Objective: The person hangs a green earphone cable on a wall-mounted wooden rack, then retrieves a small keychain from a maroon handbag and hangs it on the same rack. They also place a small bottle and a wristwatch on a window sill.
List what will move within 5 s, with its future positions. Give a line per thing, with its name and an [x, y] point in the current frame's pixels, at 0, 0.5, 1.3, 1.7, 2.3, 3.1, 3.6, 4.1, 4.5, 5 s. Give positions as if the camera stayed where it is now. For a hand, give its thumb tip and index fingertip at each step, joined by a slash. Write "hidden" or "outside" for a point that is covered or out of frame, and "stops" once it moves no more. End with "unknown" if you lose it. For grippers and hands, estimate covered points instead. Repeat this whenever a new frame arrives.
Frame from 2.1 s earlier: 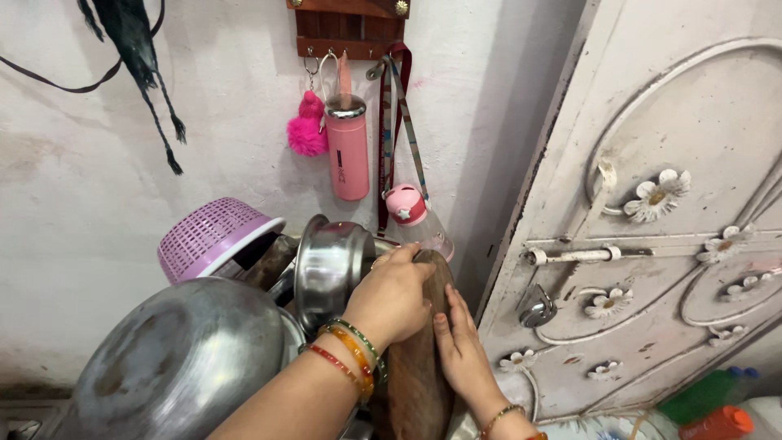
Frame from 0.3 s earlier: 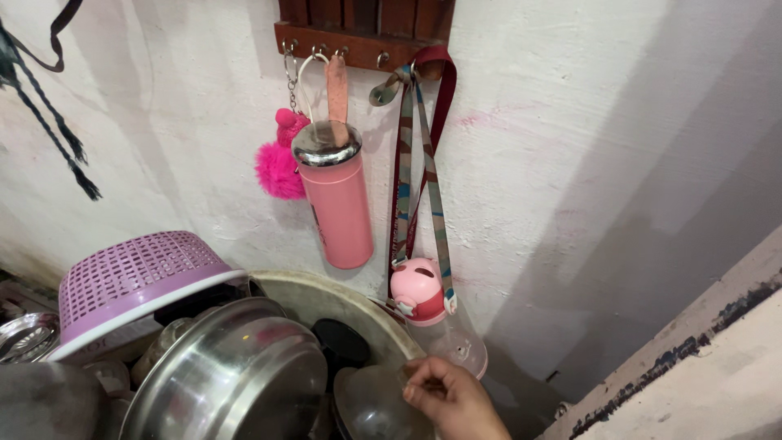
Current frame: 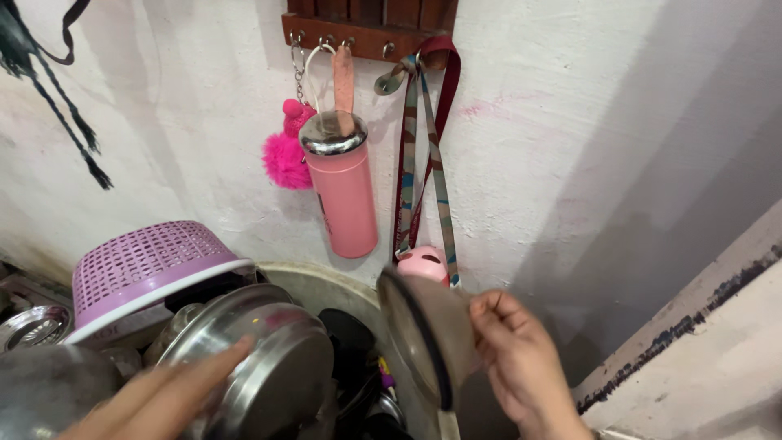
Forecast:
translucent dome lid with black rim: [425, 332] [344, 309] [333, 312] [332, 317] [324, 314] [324, 303] [327, 302] [383, 368] [387, 394] [356, 372]
purple and yellow doll keychain: [385, 372] [385, 372] hidden hidden hidden hidden [375, 358] [446, 291] [425, 289] [381, 204]
left hand: outside/[265, 316] [341, 307]/[320, 235] [335, 299]/[311, 229] [329, 302]/[313, 229] [328, 299]/[310, 225] [328, 296]/[309, 225] [336, 293]/[303, 216] [381, 334]/[384, 276] [400, 368]/[382, 309] [386, 194]/[388, 200]
right hand: [479, 308]/[474, 310] [401, 345]/[395, 340] [369, 368]/[361, 342] [384, 383]/[386, 375] [379, 387]/[381, 388] [378, 371]/[380, 374] [398, 351]/[414, 345] [469, 282]/[474, 294] [448, 273]/[452, 296] [401, 235]/[402, 245]

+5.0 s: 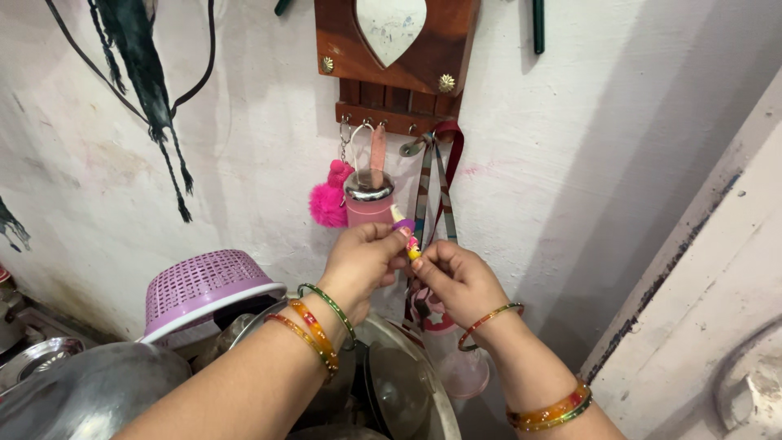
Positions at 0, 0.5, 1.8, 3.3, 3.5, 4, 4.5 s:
purple and yellow doll keychain: [407, 235] [395, 234] [392, 273] [413, 188] [411, 190] [408, 199] [408, 196]
left hand: [405, 231]/[407, 236] [390, 234]/[379, 214] [401, 228]/[405, 233] [421, 222]/[408, 179] [424, 226]/[409, 180] [422, 228]/[408, 181] [398, 206]/[392, 168]
right hand: [417, 264]/[417, 272] [428, 280]/[425, 268] [411, 228]/[411, 231] [411, 148]/[421, 125] [411, 149]/[419, 123] [406, 164]/[419, 123] [413, 183]/[423, 138]

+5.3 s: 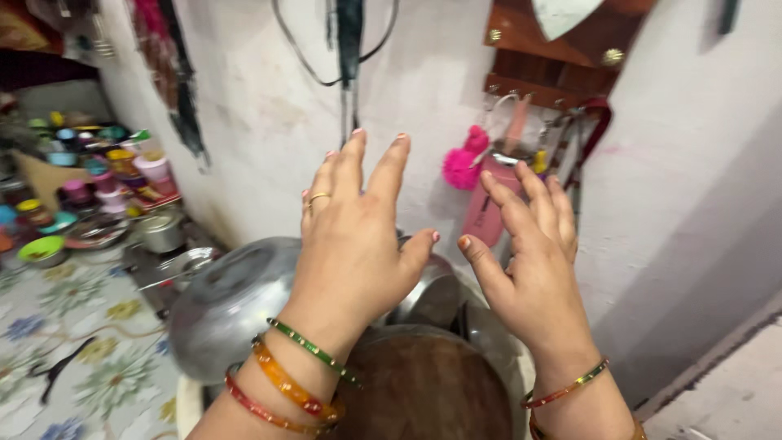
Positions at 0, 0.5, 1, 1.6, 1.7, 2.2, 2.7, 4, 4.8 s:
left hand: [430, 237]/[399, 137] [183, 344]/[122, 227] outside unknown
right hand: [461, 244]/[485, 178] [260, 322]/[270, 226] outside unknown

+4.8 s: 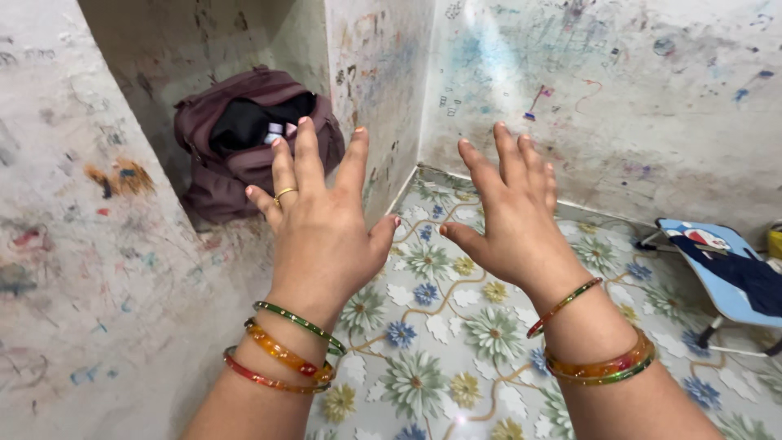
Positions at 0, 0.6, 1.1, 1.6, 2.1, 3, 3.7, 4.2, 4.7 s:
small bottle with lilac cap: [274, 133] [274, 133] [274, 133] [274, 133] [274, 133] [274, 133] [274, 133] [277, 141] [278, 117]
left hand: [393, 225]/[360, 134] [327, 170]/[290, 84] [353, 133]/[320, 68] [329, 130]/[291, 76] [282, 131]/[245, 78] [287, 147]/[244, 108] [286, 150]/[243, 113] stops
right hand: [446, 232]/[465, 146] [378, 184]/[388, 113] [394, 143]/[394, 84] [372, 139]/[365, 86] [320, 133]/[311, 82] [288, 140]/[277, 115] [285, 145]/[274, 129] [284, 149]/[270, 141] [288, 98]/[278, 93]

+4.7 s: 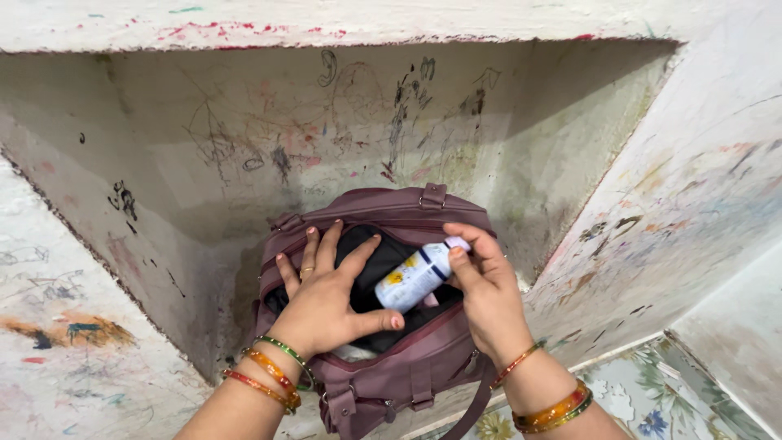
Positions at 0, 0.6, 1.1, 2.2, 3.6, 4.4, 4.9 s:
small bottle with lilac cap: [415, 276] [406, 268] [400, 278] outside outside outside outside
left hand: [400, 327]/[374, 239] [409, 311]/[394, 245] [392, 316]/[387, 255] outside outside outside outside
right hand: [455, 251]/[447, 233] [439, 254]/[436, 219] [379, 307]/[448, 216] outside outside outside outside

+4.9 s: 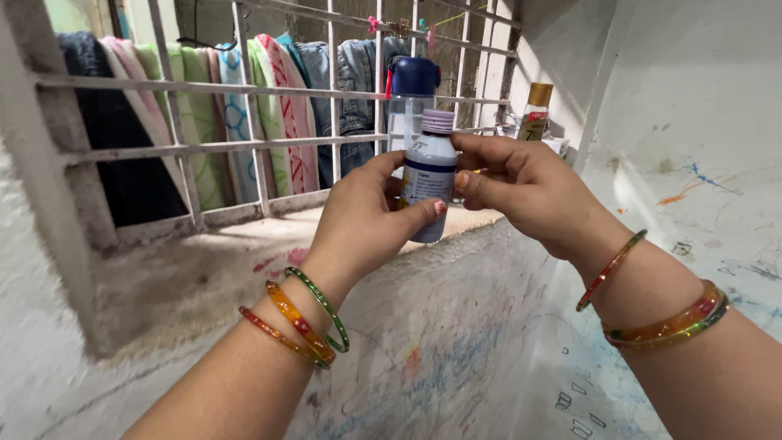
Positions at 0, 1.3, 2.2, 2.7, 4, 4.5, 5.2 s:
small bottle with lilac cap: [428, 177] [476, 170] [478, 182] [481, 181] [504, 177] [504, 177] hidden
left hand: [442, 207]/[407, 156] [482, 190]/[464, 162] [474, 199]/[448, 175] [435, 195]/[410, 169] [457, 195]/[452, 171] [454, 207]/[438, 178] [281, 330]/[201, 228]
right hand: [462, 181]/[449, 140] [479, 207]/[478, 151] [475, 204]/[498, 152] [477, 202]/[497, 159] [477, 230]/[479, 204] [470, 228]/[470, 221] [336, 324]/[343, 242]

